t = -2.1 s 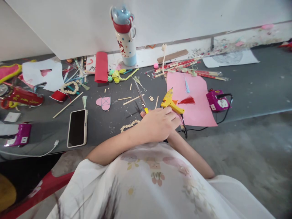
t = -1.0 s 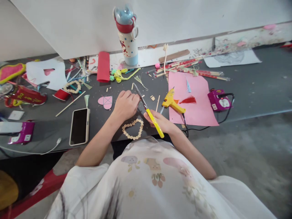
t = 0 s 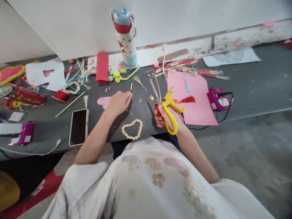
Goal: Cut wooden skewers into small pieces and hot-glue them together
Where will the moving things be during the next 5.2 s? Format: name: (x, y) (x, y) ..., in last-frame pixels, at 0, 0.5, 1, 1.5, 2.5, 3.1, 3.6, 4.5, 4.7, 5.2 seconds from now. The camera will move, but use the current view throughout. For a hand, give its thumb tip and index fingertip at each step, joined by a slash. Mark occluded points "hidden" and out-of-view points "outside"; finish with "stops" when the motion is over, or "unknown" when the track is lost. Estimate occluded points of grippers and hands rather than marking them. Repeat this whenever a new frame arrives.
yellow and red handled scissors: (162, 108) (168, 111) (171, 111) (175, 110) (173, 108) stops
tiny cut skewer piece: hidden hidden (138, 99) (148, 93) (150, 93) (150, 94) (151, 96) stops
left hand: (131, 97)/(129, 100) (137, 102)/(138, 101) (139, 101)/(140, 101) (149, 96)/(150, 96) (150, 96)/(151, 95) (150, 97)/(151, 96) (151, 99)/(153, 97) stops
right hand: (157, 104)/(157, 115) (166, 108)/(162, 118) (171, 110)/(166, 120) (175, 108)/(169, 118) (172, 107)/(169, 117) stops

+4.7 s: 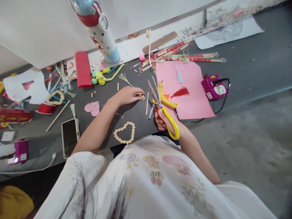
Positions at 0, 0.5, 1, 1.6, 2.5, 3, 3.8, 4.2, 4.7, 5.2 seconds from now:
yellow and red handled scissors: (162, 109) (162, 109) (162, 109) (162, 111) (161, 111) (160, 112) (146, 121) (139, 125) (136, 126) (136, 125)
short wooden skewer: hidden hidden hidden (125, 100) (142, 104) (132, 107) (118, 110) (112, 111) (111, 111) (118, 112)
left hand: (141, 99)/(143, 95) (141, 99)/(143, 96) (141, 99)/(143, 95) (130, 102)/(130, 101) (140, 106)/(144, 99) (135, 110)/(131, 113) (118, 112)/(122, 117) (112, 113)/(117, 118) (110, 114)/(117, 118) (117, 115)/(122, 118)

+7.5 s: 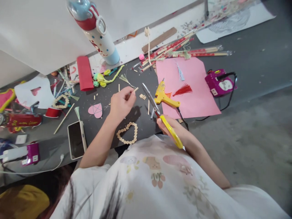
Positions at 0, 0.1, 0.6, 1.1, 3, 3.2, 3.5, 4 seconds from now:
yellow and red handled scissors: hidden (156, 118) (149, 122) (148, 122) (133, 111) (142, 125) (137, 117) (137, 122)
short wooden skewer: (135, 91) (133, 92) (133, 103) (134, 105) hidden (119, 99) (120, 102) (121, 107)
left hand: (133, 93)/(133, 98) (132, 95)/(132, 101) (132, 107)/(134, 111) (131, 110)/(134, 113) (172, 128)/(164, 121) (136, 120)/(138, 114) (116, 112)/(115, 102) (117, 115)/(120, 114)

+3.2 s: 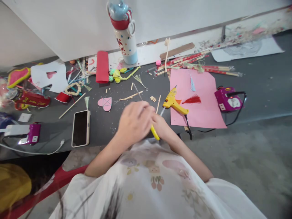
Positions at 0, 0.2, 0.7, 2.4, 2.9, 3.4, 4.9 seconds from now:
yellow and red handled scissors: (151, 123) (148, 115) (148, 119) (145, 110) (149, 115) (149, 120) (145, 109)
short wooden skewer: (134, 96) (134, 98) (135, 102) hidden (136, 99) (137, 103) hidden
left hand: (150, 116)/(153, 111) (131, 106)/(131, 97) (131, 109)/(132, 109) (178, 123)/(174, 126) (135, 109)/(134, 102) (134, 110)/(134, 111) (183, 130)/(174, 129)
right hand: (144, 117)/(149, 121) (143, 119)/(151, 123) (142, 125)/(152, 125) unknown

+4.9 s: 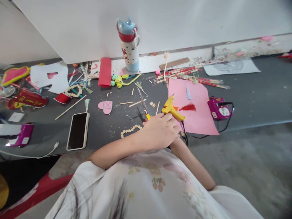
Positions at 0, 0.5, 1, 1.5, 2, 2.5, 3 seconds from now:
yellow and red handled scissors: (146, 113) (147, 113) (150, 120) (150, 123) (149, 124) (149, 123) (152, 116)
short wooden skewer: hidden hidden (144, 101) (140, 109) (140, 110) (140, 110) (144, 98)
left hand: (181, 135)/(173, 133) (174, 131)/(173, 132) (147, 114)/(147, 113) (136, 113)/(137, 113) (131, 116)/(137, 116) (134, 115)/(135, 119) (151, 131)/(145, 141)

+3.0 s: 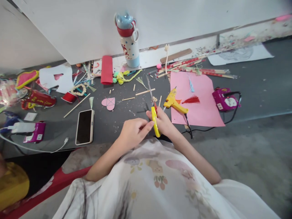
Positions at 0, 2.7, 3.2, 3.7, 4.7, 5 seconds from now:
yellow and red handled scissors: (153, 109) hidden (145, 105) (145, 111) (149, 109) (147, 108)
short wooden skewer: (145, 92) hidden hidden (135, 96) (138, 95) (138, 93)

